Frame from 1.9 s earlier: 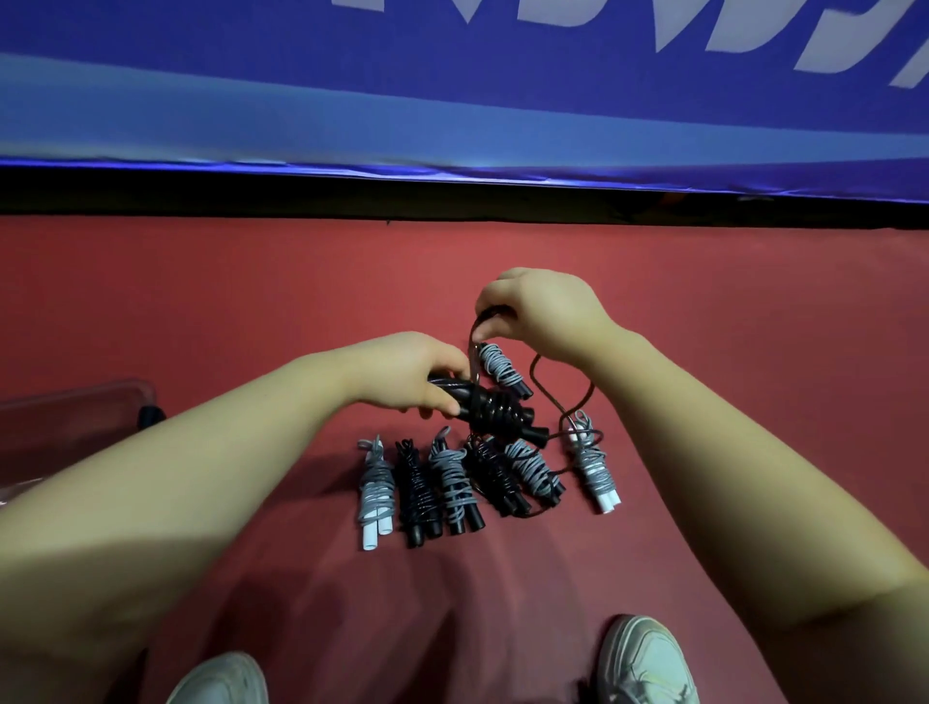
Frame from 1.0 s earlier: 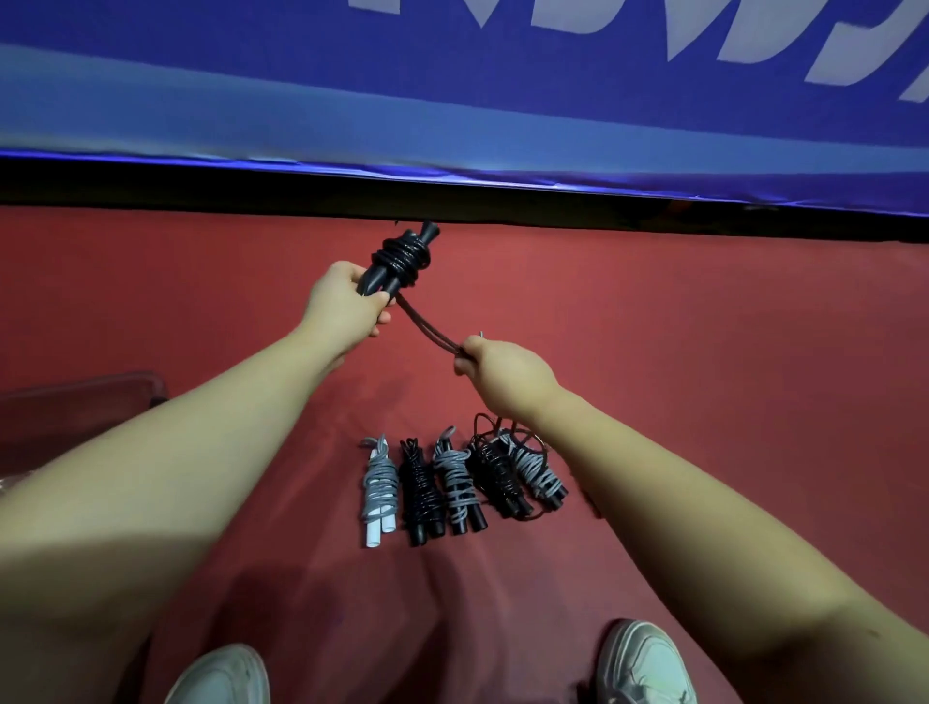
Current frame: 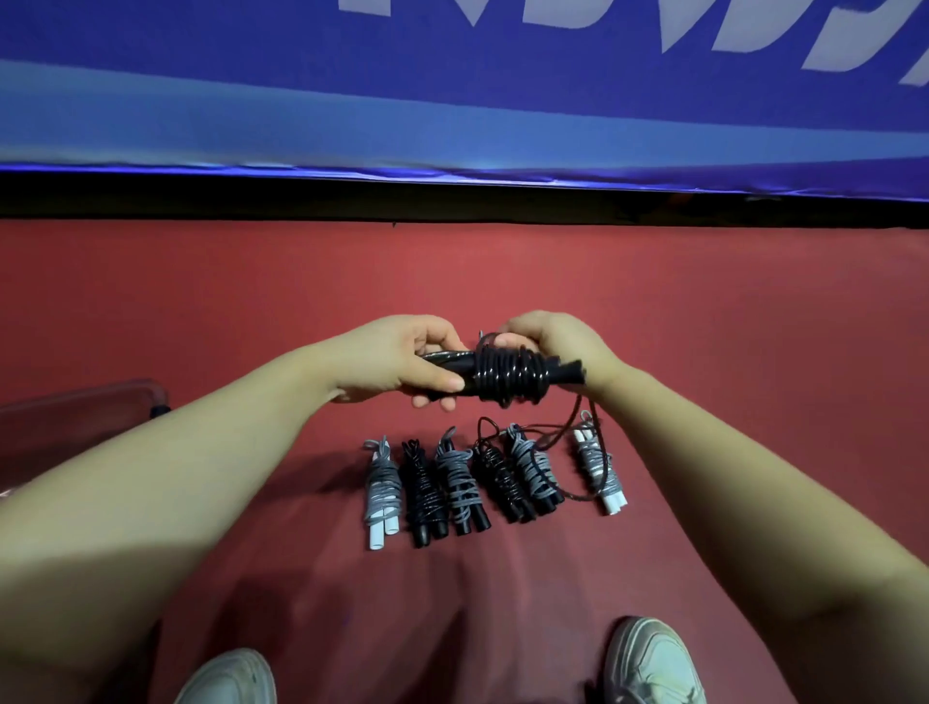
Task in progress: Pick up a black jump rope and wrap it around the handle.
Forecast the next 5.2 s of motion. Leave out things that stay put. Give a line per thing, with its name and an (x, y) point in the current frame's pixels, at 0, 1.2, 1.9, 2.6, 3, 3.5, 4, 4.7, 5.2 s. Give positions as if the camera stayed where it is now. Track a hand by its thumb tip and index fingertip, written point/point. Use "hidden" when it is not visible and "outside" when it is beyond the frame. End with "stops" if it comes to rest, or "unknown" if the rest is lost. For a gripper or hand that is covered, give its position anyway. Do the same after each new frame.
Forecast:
black jump rope with flared handles: (502, 375) (459, 379) (504, 430) (409, 394) (445, 373) (358, 289) (425, 364) (519, 309) (391, 305)
left hand: (458, 386)/(462, 370) (430, 384)/(439, 361) (469, 420)/(505, 387) (374, 372)/(439, 373) (404, 381)/(447, 339) (349, 315)/(334, 286) (399, 372)/(396, 354) (467, 332)/(452, 305) (366, 320)/(368, 286)
right hand: (492, 346)/(497, 353) (453, 320)/(444, 319) (546, 334)/(521, 337) (525, 338)/(530, 328) (526, 359)/(539, 367) (413, 399)/(439, 393) (394, 314)/(420, 307) (488, 310)/(487, 325) (408, 373)/(402, 357)

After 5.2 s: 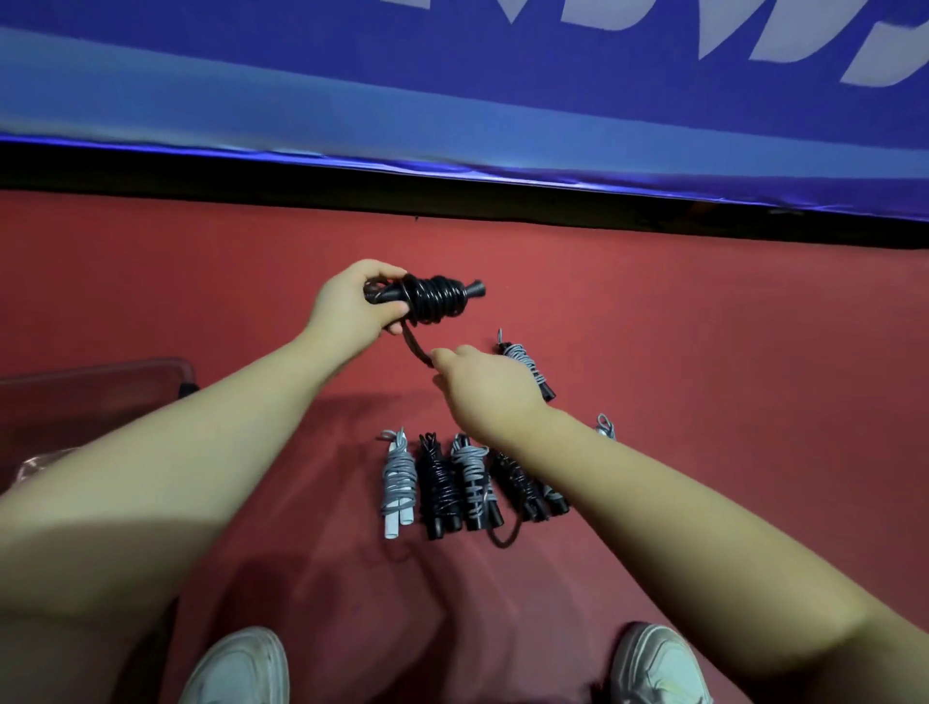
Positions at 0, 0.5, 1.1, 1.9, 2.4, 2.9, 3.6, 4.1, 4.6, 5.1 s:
black jump rope with flared handles: (425, 298) (491, 395) (485, 286) (499, 289) (470, 237) (431, 274) (436, 269) (418, 236) (398, 234) (394, 245)
left hand: (399, 310)/(403, 277) (452, 380)/(451, 361) (447, 285)/(436, 276) (466, 296)/(474, 235) (505, 297)/(486, 211) (440, 315)/(455, 248) (439, 315)/(462, 250) (428, 276)/(445, 243) (394, 266)/(391, 222) (407, 274)/(402, 228)
right hand: (439, 366)/(433, 350) (499, 320)/(497, 331) (456, 358)/(457, 354) (537, 252)/(517, 236) (521, 196)/(498, 171) (485, 232)/(504, 212) (520, 204)/(491, 202) (561, 228)/(522, 223) (379, 288)/(423, 264) (446, 282)/(445, 316)

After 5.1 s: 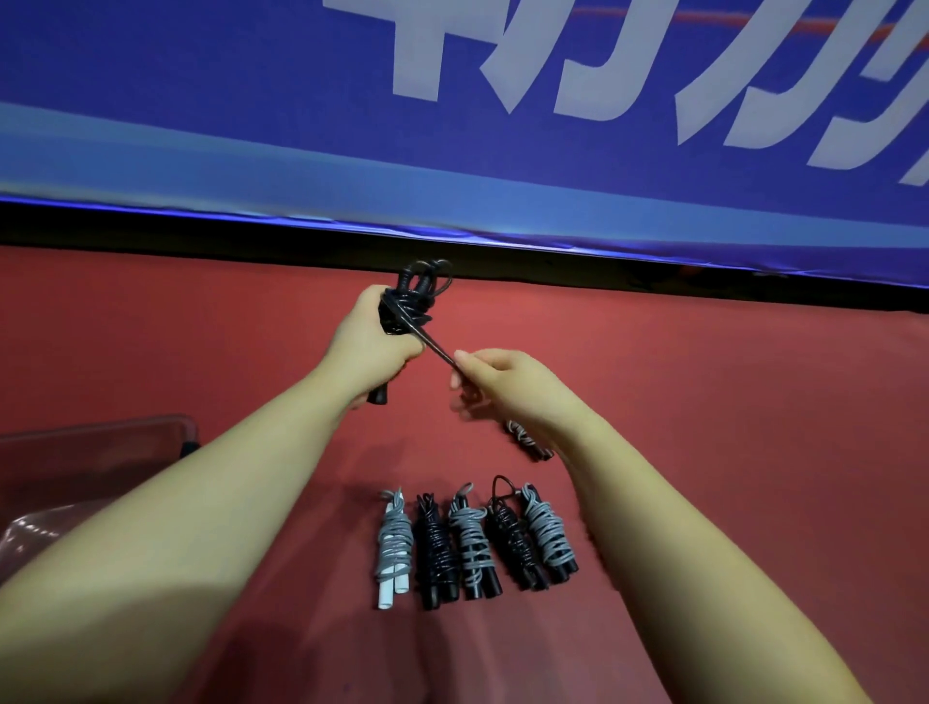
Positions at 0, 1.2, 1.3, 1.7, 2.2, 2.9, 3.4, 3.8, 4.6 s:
black jump rope with flared handles: (402, 318) (447, 328) (453, 328) (441, 360) (451, 336) (438, 343) (452, 357) (461, 358) (455, 391)
left hand: (412, 344)/(409, 301) (484, 315)/(462, 300) (481, 339)/(465, 304) (470, 383)/(464, 332) (459, 355)/(482, 294) (446, 365)/(464, 291) (456, 377)/(484, 303) (458, 379)/(459, 295) (461, 410)/(465, 352)
right hand: (450, 353)/(448, 386) (505, 292)/(496, 293) (505, 284)/(498, 284) (494, 322)/(465, 314) (490, 295)/(470, 296) (496, 326)/(474, 328) (493, 341)/(488, 343) (484, 346)/(516, 307) (501, 354)/(493, 346)

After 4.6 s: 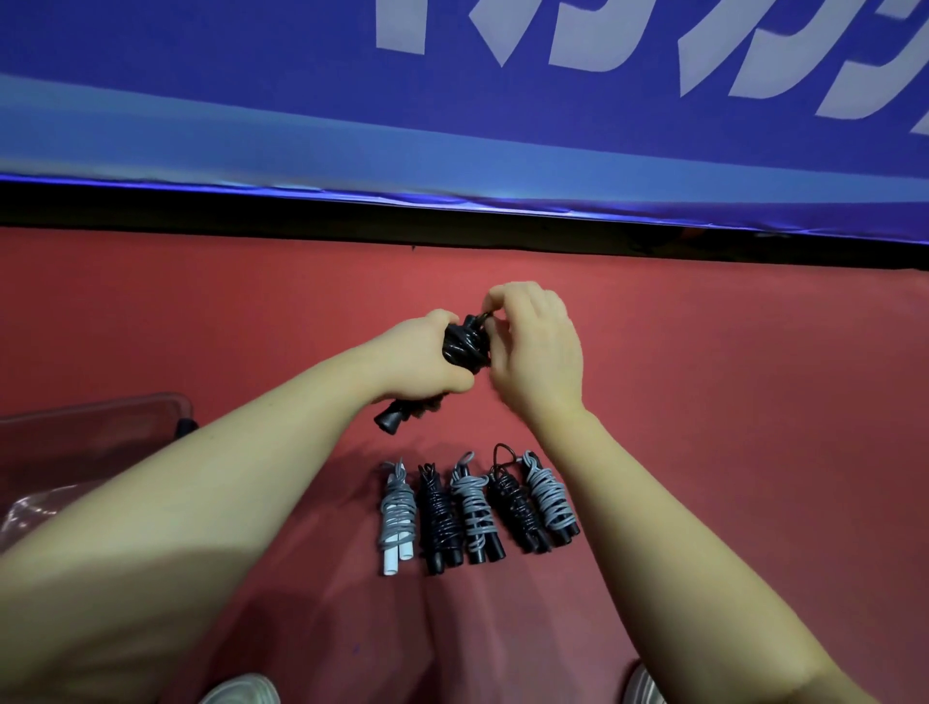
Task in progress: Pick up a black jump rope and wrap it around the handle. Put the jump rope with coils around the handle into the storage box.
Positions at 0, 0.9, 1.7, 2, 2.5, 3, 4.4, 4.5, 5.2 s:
black jump rope with flared handles: (451, 359) (447, 364) (395, 382) (316, 358) (42, 405) (43, 455) (24, 533) stops
left hand: (458, 378)/(460, 319) (463, 376)/(444, 325) (401, 378)/(389, 352) (321, 356)/(314, 330) (39, 395)/(28, 378) (42, 456)/(38, 446) (46, 454)/(26, 441) (103, 411)/(86, 383) (415, 551)/(384, 531)
right hand: (497, 318)/(489, 310) (478, 325)/(469, 339) (402, 355)/(413, 350) (319, 328)/(338, 320) (59, 382)/(101, 345) (71, 429)/(76, 434) (133, 411)/(120, 396) (189, 383)/(176, 369) (403, 485)/(372, 477)

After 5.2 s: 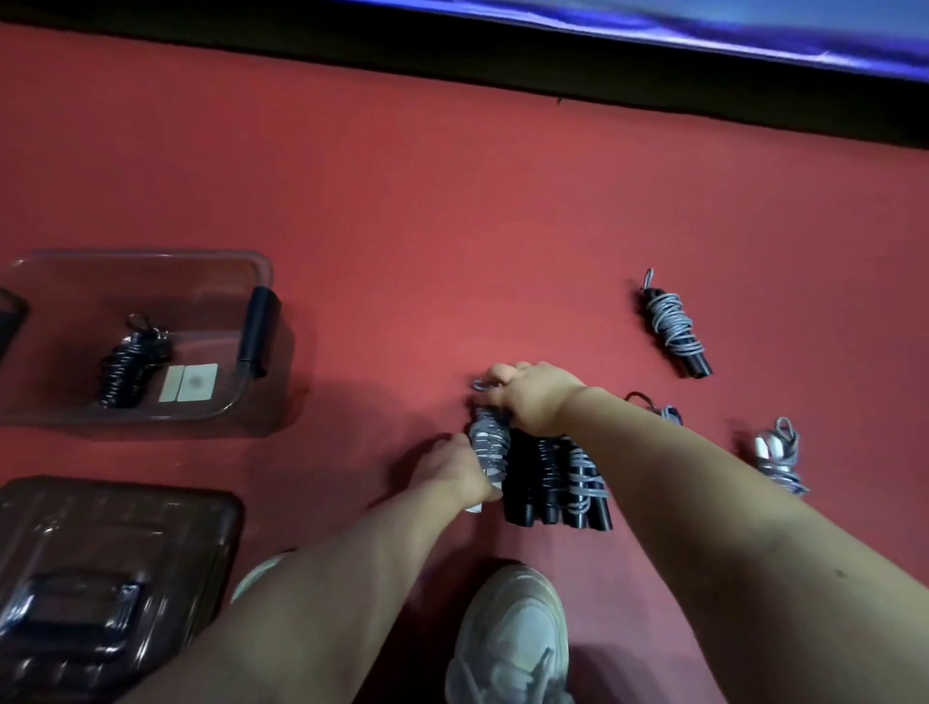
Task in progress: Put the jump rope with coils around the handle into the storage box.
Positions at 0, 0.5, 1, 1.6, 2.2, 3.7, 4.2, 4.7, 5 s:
gray jump rope with white handles: (489, 444) (466, 411) (263, 293) (176, 335) (192, 336) (203, 345) stops
black jump rope with straight handles: (543, 472) (543, 472) (543, 472) (543, 472) (543, 472) (543, 472) (528, 450) (482, 355) (281, 269)
left hand: (504, 494)/(471, 457) (443, 432)/(446, 396) (190, 307)/(219, 258) (135, 337)/(154, 321) (149, 331)/(160, 323) (525, 457)/(498, 445) (551, 471)/(531, 459) (489, 391)/(476, 351) (272, 309)/(292, 250)
right hand: (502, 413)/(466, 394) (487, 418)/(474, 376) (305, 305)/(295, 259) (216, 327)/(216, 322) (220, 324)/(224, 315) (564, 405)/(550, 340) (540, 407)/(533, 376) (510, 335)/(487, 271) (316, 284)/(323, 251)

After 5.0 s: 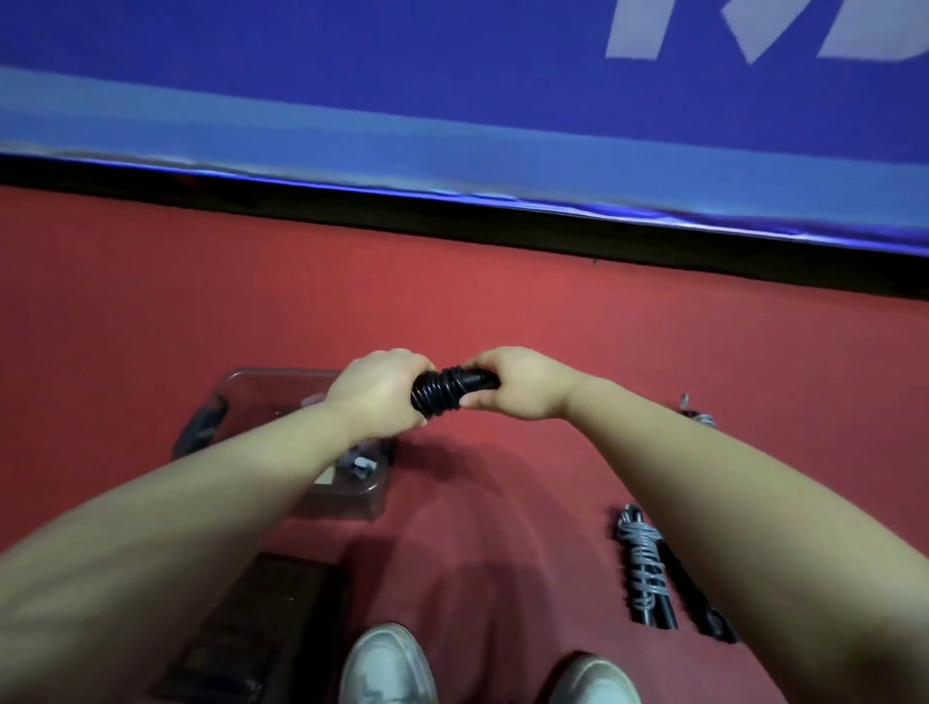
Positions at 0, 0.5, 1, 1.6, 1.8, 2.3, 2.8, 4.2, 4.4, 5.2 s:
black jump rope with straight handles: (440, 390) (283, 409) (311, 448) (303, 472) (313, 468) (322, 451) stops
gray jump rope with black handles: (644, 566) hidden hidden hidden hidden hidden hidden (642, 555) (632, 528) (366, 392)
left hand: (426, 415)/(438, 377) (264, 434)/(283, 395) (291, 462)/(306, 437) (290, 479)/(308, 456) (299, 476)/(314, 450) (310, 459)/(314, 434) (301, 439)/(317, 396) unknown
right hand: (459, 400)/(457, 378) (312, 410)/(326, 400) (335, 448)/(332, 433) (323, 482)/(320, 457) (331, 460)/(336, 450) (350, 452)/(348, 430) (331, 433)/(328, 397) (640, 509)/(622, 492) (642, 474)/(640, 476) (371, 408)/(370, 375)

